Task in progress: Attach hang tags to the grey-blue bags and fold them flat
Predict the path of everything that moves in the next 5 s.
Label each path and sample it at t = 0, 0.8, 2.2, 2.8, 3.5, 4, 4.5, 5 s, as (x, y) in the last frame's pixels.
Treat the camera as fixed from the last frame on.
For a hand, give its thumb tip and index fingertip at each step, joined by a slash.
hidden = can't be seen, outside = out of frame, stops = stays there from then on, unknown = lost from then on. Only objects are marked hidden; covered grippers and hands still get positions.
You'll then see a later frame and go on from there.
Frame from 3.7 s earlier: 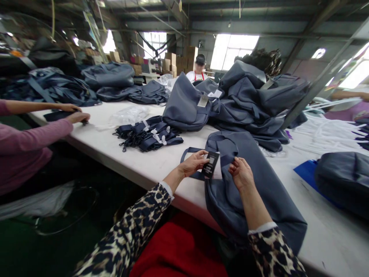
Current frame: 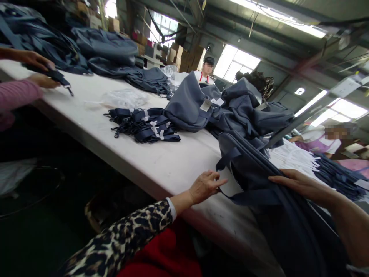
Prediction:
grey-blue bag: (277, 200) (283, 221) (251, 223) (241, 221) (219, 215) (243, 212) (230, 204) (240, 209)
black and white hang tags: hidden hidden (241, 223) (236, 228) (206, 197) (218, 162) (223, 168) (223, 168)
left hand: (221, 191)/(226, 182) (255, 194)/(254, 190) (212, 190)/(214, 195) (211, 202)/(208, 193) (221, 173)/(224, 171) (247, 191)/(252, 187) (233, 226)/(245, 218) (220, 245)/(247, 223)
right hand: (263, 175)/(264, 181) (269, 187)/(266, 188) (202, 208)/(203, 203) (248, 204)/(245, 195) (241, 255)/(230, 248) (208, 197)/(190, 197) (269, 261)/(275, 242) (276, 269)/(268, 240)

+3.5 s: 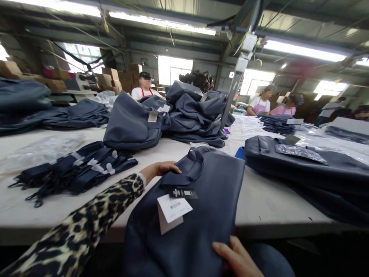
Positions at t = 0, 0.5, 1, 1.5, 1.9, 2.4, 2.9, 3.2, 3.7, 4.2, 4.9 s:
grey-blue bag: (187, 215) (210, 197) (198, 197) (210, 195) (209, 192) (208, 192) (205, 190) stops
black and white hang tags: (175, 205) (176, 164) (183, 167) (183, 167) (183, 167) (181, 176) (181, 178) (183, 178) (182, 178) (181, 180) (178, 180)
left hand: (181, 173)/(183, 170) (212, 175)/(215, 168) (211, 213)/(218, 199) (204, 241)/(218, 204) (205, 232)/(214, 203) (207, 229)/(213, 209) (177, 176)/(173, 168) (178, 177)/(176, 172) (177, 175)/(178, 174) (180, 176)/(178, 174) (180, 179)/(180, 176)
right hand: (214, 240)/(209, 239) (168, 206)/(156, 217) (242, 225)/(241, 205) (255, 225)/(239, 206) (214, 183)/(217, 164) (186, 179)/(177, 174) (189, 184)/(180, 179) (192, 171)/(191, 167) (186, 174)/(188, 178) (188, 176)/(192, 177) (176, 175)/(175, 174)

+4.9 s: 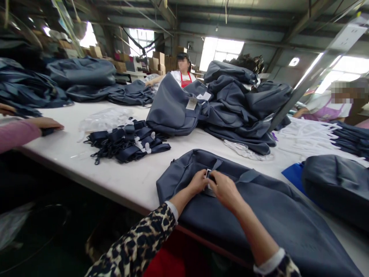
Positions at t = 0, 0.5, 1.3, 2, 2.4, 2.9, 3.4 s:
grey-blue bag: (245, 212) (245, 212) (230, 214) (243, 207) (306, 206) hidden outside
black and white hang tags: (210, 182) (213, 179) (215, 181) (212, 176) (242, 162) hidden hidden
left hand: (211, 179)/(212, 176) (208, 178)/(209, 172) (223, 205)/(229, 192) (219, 201)/(225, 187) (252, 182)/(247, 163) unknown
right hand: (211, 177)/(209, 175) (209, 197)/(210, 182) outside/(238, 265) (258, 223)/(249, 218) (297, 199)/(283, 186) unknown

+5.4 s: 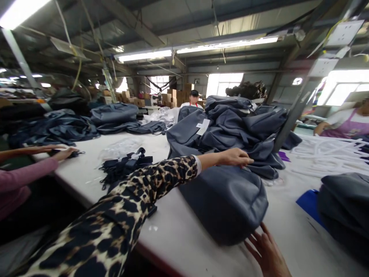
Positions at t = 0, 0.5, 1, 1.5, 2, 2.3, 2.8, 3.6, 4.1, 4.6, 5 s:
grey-blue bag: (225, 196) (219, 191) (238, 229) (254, 238) (233, 255) (208, 223) (182, 200) (172, 182) (183, 191) (174, 201) (147, 218)
left hand: (247, 161)/(245, 164) (188, 174)/(194, 174) (201, 222)/(205, 224) (174, 213)/(187, 214) (185, 239)/(194, 230) (185, 248)/(195, 233) (187, 248)/(193, 241) (185, 188)/(182, 185) (180, 174)/(183, 181) (165, 185)/(173, 184) (158, 213)/(170, 208)
right hand: (262, 229)/(259, 221) (238, 220)/(245, 201) outside/(319, 272) outside (276, 254)/(266, 225) (188, 184)/(188, 179) (184, 177)/(193, 182) (204, 153)/(207, 165) (174, 185)/(183, 187) (158, 233)/(162, 201) (176, 217)/(167, 207)

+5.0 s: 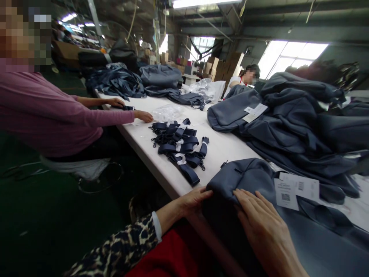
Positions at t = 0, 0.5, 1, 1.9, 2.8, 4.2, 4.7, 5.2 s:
grey-blue bag: (283, 223) (293, 235) (291, 240) (287, 238) (287, 217) hidden (332, 237) (304, 235)
left hand: (216, 192)/(221, 190) (225, 204)/(224, 197) (212, 192)/(209, 189) (252, 220)/(261, 213) (301, 276)/outside unknown
right hand: (246, 209)/(234, 193) (247, 241)/(234, 214) (224, 235)/(214, 214) outside/(321, 273) unknown

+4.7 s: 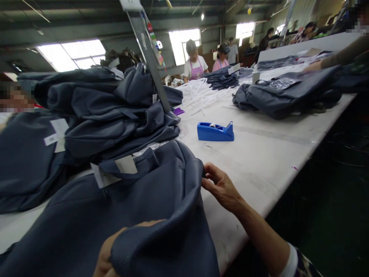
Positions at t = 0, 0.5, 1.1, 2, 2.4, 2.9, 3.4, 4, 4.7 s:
grey-blue bag: (124, 215) (136, 224) (104, 257) (98, 269) outside outside outside (110, 271) (154, 229)
right hand: (198, 179)/(200, 177) (220, 156)/(222, 172) (239, 261)/(236, 185) (215, 275)/(225, 226) (235, 245)/(223, 225) outside (222, 259)/(229, 266) (226, 206)/(228, 193) (238, 202)/(234, 201)

